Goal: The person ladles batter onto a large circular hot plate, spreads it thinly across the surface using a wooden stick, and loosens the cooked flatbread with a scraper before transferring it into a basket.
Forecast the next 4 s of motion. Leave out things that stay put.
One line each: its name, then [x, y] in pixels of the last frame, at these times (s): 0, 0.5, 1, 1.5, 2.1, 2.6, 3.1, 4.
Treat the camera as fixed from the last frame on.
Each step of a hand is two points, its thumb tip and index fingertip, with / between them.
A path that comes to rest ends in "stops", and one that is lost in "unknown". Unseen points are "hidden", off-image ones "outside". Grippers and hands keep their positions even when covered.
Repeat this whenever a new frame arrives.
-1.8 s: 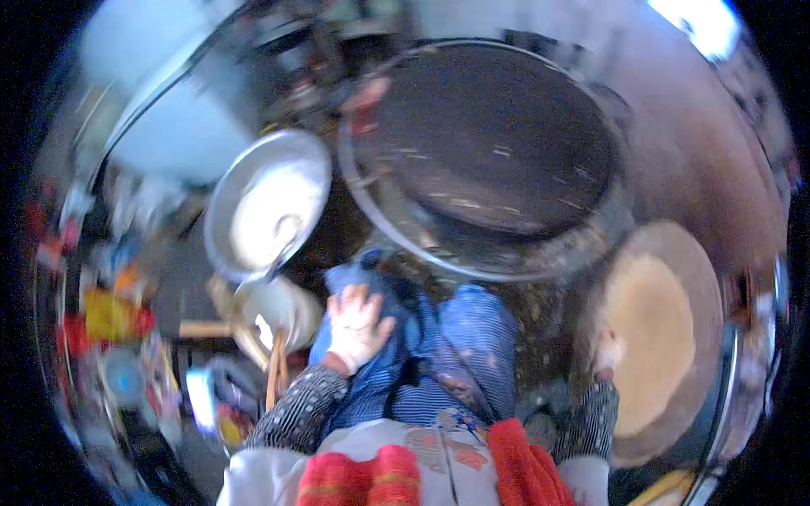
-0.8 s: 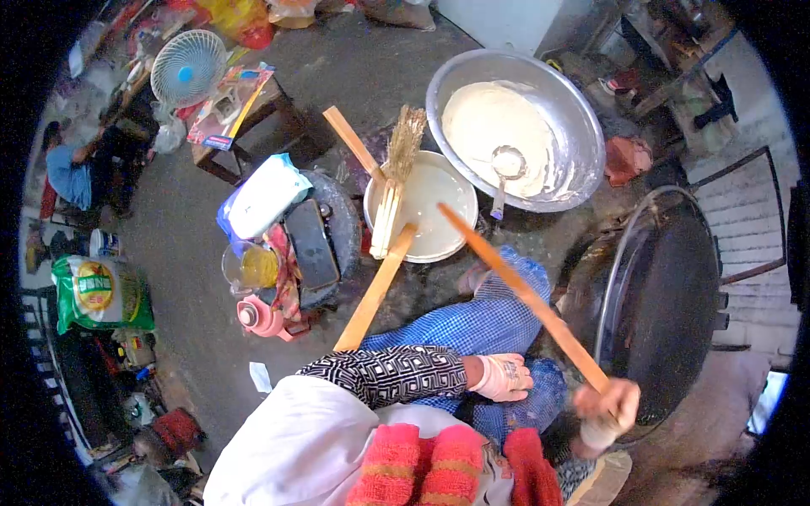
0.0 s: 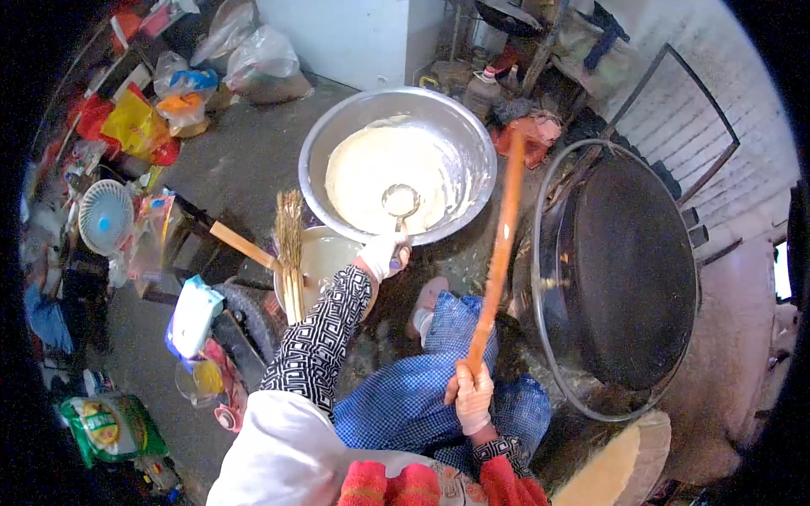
long wooden spreading stick: [501, 253] [532, 254] [547, 263] [524, 252] [688, 351] [680, 368] [692, 384] [686, 388]
metal ladle with blue handle: [399, 225] [406, 153] [405, 191] [445, 231] [399, 246] [641, 316] [670, 332] [680, 250]
left hand: [405, 239]/[406, 245] [402, 181]/[393, 167] [381, 205]/[373, 203] [429, 252]/[431, 253] [388, 269]/[388, 281] [624, 350]/[627, 341] [631, 367]/[643, 342] [622, 332]/[636, 299]
right hand: [464, 366]/[458, 365] [471, 352]/[464, 357] [483, 352]/[477, 357] [480, 352]/[472, 351] [619, 401]/[620, 400] [630, 394]/[629, 401] [652, 396]/[648, 398] [637, 412]/[633, 411]

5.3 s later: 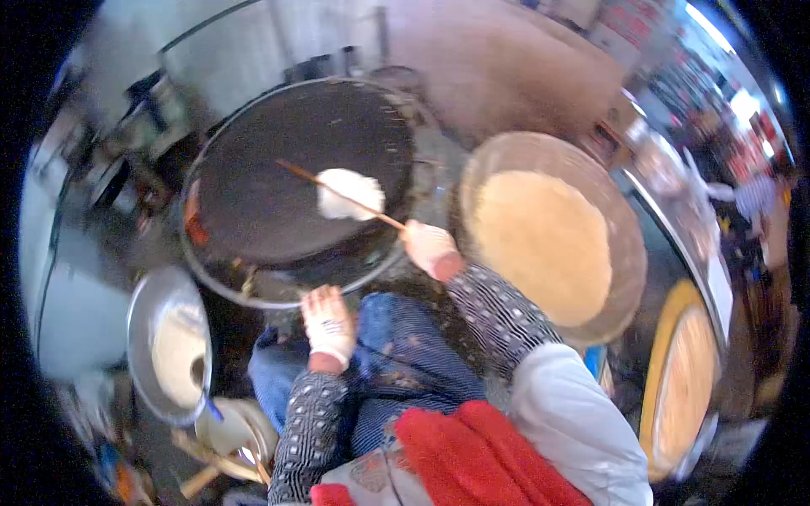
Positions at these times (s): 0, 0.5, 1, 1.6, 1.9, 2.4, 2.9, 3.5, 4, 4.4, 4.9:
long wooden spreading stick: [348, 200] [332, 210] [349, 182] [351, 171] [359, 168] [355, 203] [365, 190] [378, 174] [429, 199] [424, 201] [385, 241]
large round rotating hot plate with metal ring: [304, 177] [302, 174] [305, 172] [310, 170] [312, 170] [314, 166] [317, 171] [322, 169] [334, 172] [337, 185] [339, 190]
left hand: [352, 313]/[334, 289] [345, 313]/[324, 288] [330, 308]/[314, 290] [309, 309]/[298, 292] [294, 309]/[284, 292] [325, 310]/[307, 292] [320, 314]/[301, 295] [302, 318]/[287, 301] [368, 338]/[346, 318] [359, 346]/[337, 324] [335, 344]/[316, 328]
right hand: [401, 240]/[409, 242] [397, 234]/[402, 234] [403, 225]/[413, 223] [408, 212]/[417, 210] [418, 209]/[427, 206] [420, 233]/[431, 230] [416, 222]/[425, 219] [433, 219]/[441, 217] [469, 241]/[473, 239] [467, 239]/[472, 236] [458, 262]/[465, 258]

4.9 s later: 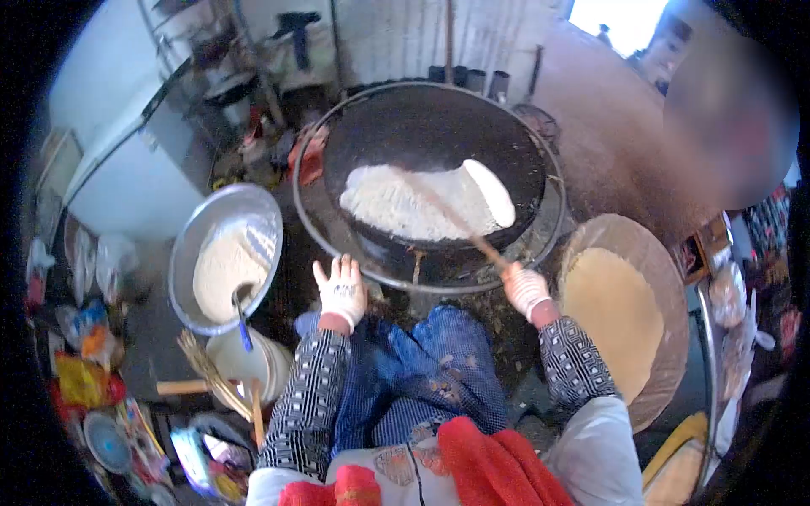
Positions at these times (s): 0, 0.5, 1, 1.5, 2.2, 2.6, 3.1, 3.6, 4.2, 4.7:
long wooden spreading stick: [453, 218] [491, 220] [500, 220] [463, 234] [471, 234] [499, 224] [477, 226] [507, 226] [511, 237] [513, 242]
large round rotating hot plate with metal ring: [433, 171] [426, 205] [418, 217] [426, 224] [432, 225] [434, 220] [435, 218] [438, 227] [449, 232] [464, 220]
left hand: [360, 284]/[352, 261] [356, 288]/[345, 272] [399, 317]/[397, 300] [378, 304]/[376, 285] [422, 314]/[418, 294] [434, 324]/[433, 304] [411, 315]/[410, 296] [388, 307]/[384, 290] [430, 337]/[426, 316] [417, 328]/[416, 309]
right hand: [510, 268]/[518, 269] [524, 279]/[532, 280] [531, 277]/[539, 278] [514, 283]/[521, 284] [517, 281]/[525, 284] [526, 279]/[535, 279] [522, 282]/[529, 284] [534, 281]/[542, 283] [536, 293]/[544, 292] [539, 291]/[546, 292]

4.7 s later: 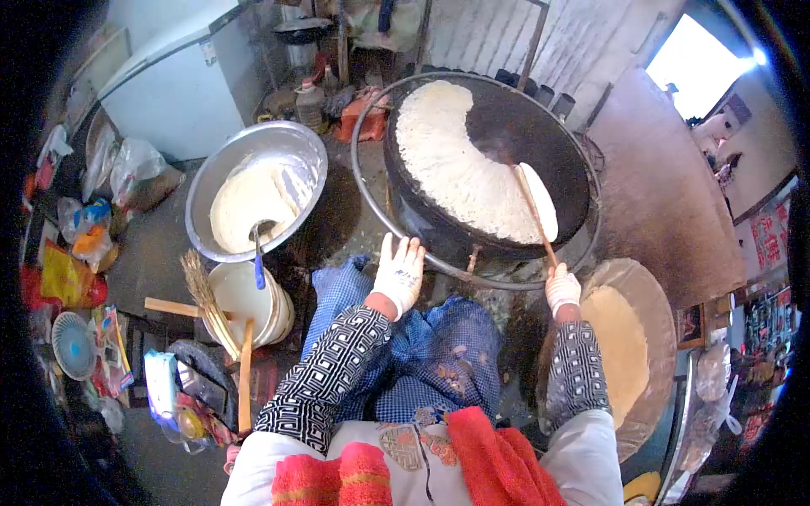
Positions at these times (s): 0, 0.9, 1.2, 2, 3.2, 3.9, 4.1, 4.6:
long wooden spreading stick: [533, 213] [520, 220] [524, 223] [548, 224] [561, 236] [565, 232] [557, 248] [572, 235]
large round rotating hot plate with metal ring: [487, 164] [507, 184] [490, 181] [495, 182] [509, 199] [515, 198] [520, 203] [526, 207]
left hand: [416, 269]/[419, 249] [418, 268]/[421, 247] [442, 299]/[444, 275] [416, 272]/[413, 250] [449, 303]/[446, 300] [429, 278]/[426, 271] [461, 305]/[461, 285] [453, 299]/[455, 279]
right hand: [551, 268]/[558, 273] [556, 288]/[563, 291] [550, 288]/[559, 292] [558, 287]/[563, 293] [569, 292]/[571, 290] [580, 288]/[580, 290] [570, 300]/[575, 304] [585, 297]/[591, 300]

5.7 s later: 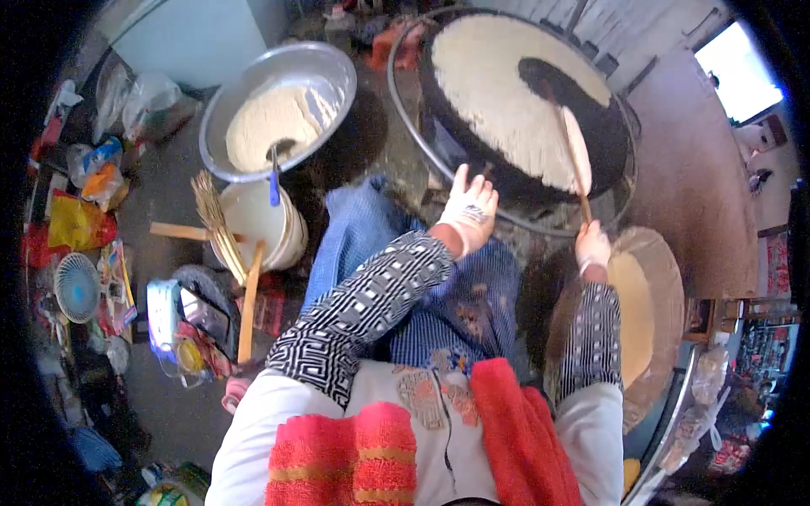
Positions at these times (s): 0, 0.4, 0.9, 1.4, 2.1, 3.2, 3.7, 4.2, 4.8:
long wooden spreading stick: [572, 159] [578, 156] [573, 154] [566, 163] [580, 160] [589, 162] [583, 166] [580, 179] [597, 187]
large round rotating hot plate with metal ring: [528, 108] [533, 111] [543, 109] [551, 116] [544, 104] [544, 119] [541, 117] [569, 131] [587, 142]
left hand: [482, 211]/[485, 186] [469, 205]/[474, 185] [454, 196]/[456, 170] [452, 197]/[451, 171] [470, 204]/[473, 185] [442, 182]/[443, 156] [478, 214]/[485, 194] [466, 209]/[469, 184] [460, 213]/[463, 183]
right hand: [583, 223]/[589, 229] [587, 216]/[590, 223] [589, 220]/[593, 226] [579, 235]/[586, 238] [588, 221]/[595, 228] [593, 227]/[597, 233] [592, 228]/[596, 233] [585, 234]/[588, 238] [597, 252]/[598, 256]

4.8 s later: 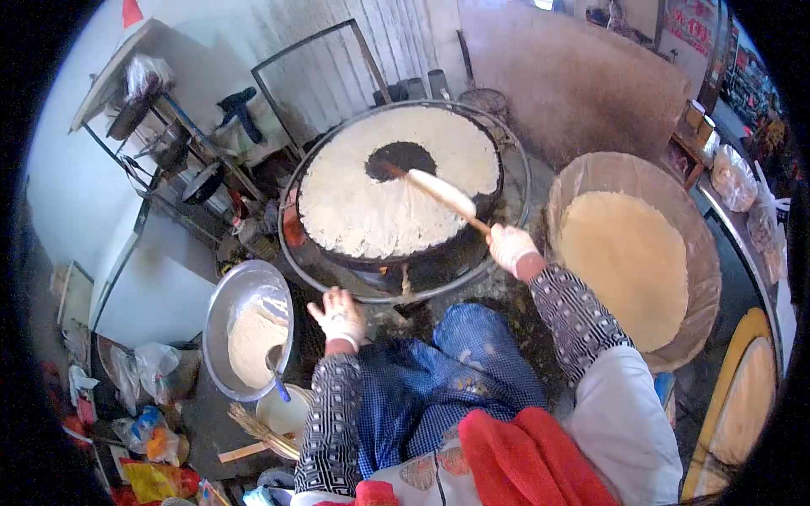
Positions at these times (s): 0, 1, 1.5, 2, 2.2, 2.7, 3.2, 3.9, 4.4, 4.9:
long wooden spreading stick: [438, 199] [510, 280] [458, 232] [454, 223] [463, 222] [459, 228] [481, 216] [563, 227] [544, 219] [546, 224]
large round rotating hot plate with metal ring: [400, 181] [425, 185] [424, 204] [426, 216] [426, 221] [435, 222] [446, 214] [536, 212] [509, 211] [509, 215]
left hand: [360, 312]/[347, 292] [409, 322]/[397, 302] [442, 323]/[435, 304] [423, 317]/[416, 303] [416, 314]/[408, 301] [424, 311]/[415, 297] [453, 318]/[442, 301] [502, 330]/[494, 314] [532, 312]/[524, 307] [482, 316]/[479, 317]
right hand: [488, 239]/[498, 239] [574, 313]/[583, 308] [513, 264]/[521, 258] [503, 253]/[510, 250] [510, 251]/[517, 249] [515, 256]/[522, 252] [522, 247]/[528, 245] [597, 259]/[598, 259] [582, 248]/[587, 247] [588, 249]/[592, 248]

